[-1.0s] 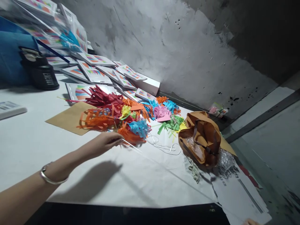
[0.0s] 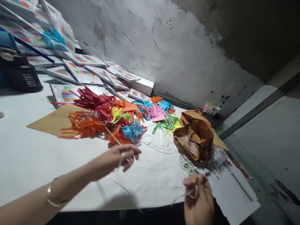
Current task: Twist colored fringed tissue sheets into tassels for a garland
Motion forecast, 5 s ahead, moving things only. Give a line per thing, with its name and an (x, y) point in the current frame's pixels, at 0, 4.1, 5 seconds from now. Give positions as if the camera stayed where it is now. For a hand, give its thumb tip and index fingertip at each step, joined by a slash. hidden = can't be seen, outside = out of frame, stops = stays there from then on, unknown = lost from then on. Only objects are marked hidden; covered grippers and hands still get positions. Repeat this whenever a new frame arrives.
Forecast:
multicolored tassel garland on white string: (110, 130) outside outside
left hand: (138, 149)/(139, 153) (74, 152)/(85, 161) (16, 208)/(46, 200)
right hand: (203, 178)/(200, 178) (167, 201)/(163, 203) (177, 221)/(169, 217)

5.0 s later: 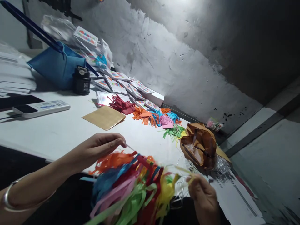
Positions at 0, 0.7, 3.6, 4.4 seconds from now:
multicolored tassel garland on white string: (134, 187) (139, 179) (135, 181) (137, 178)
left hand: (125, 142)/(123, 149) (124, 139)/(124, 145) (157, 166)/(151, 172) (153, 192)/(161, 160)
right hand: (191, 180)/(184, 183) (192, 173)/(186, 180) (163, 198)/(168, 179) (142, 185)/(142, 189)

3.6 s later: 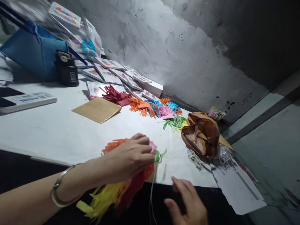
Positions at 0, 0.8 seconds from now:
left hand: (154, 160)/(148, 167) (150, 188)/(159, 153)
right hand: (162, 193)/(168, 173) (139, 180)/(140, 183)

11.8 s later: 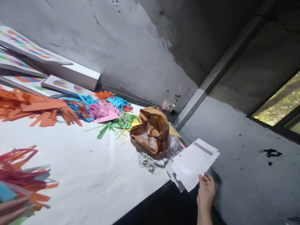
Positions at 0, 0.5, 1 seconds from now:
flat white cardboard box: (195, 164) (161, 195) outside

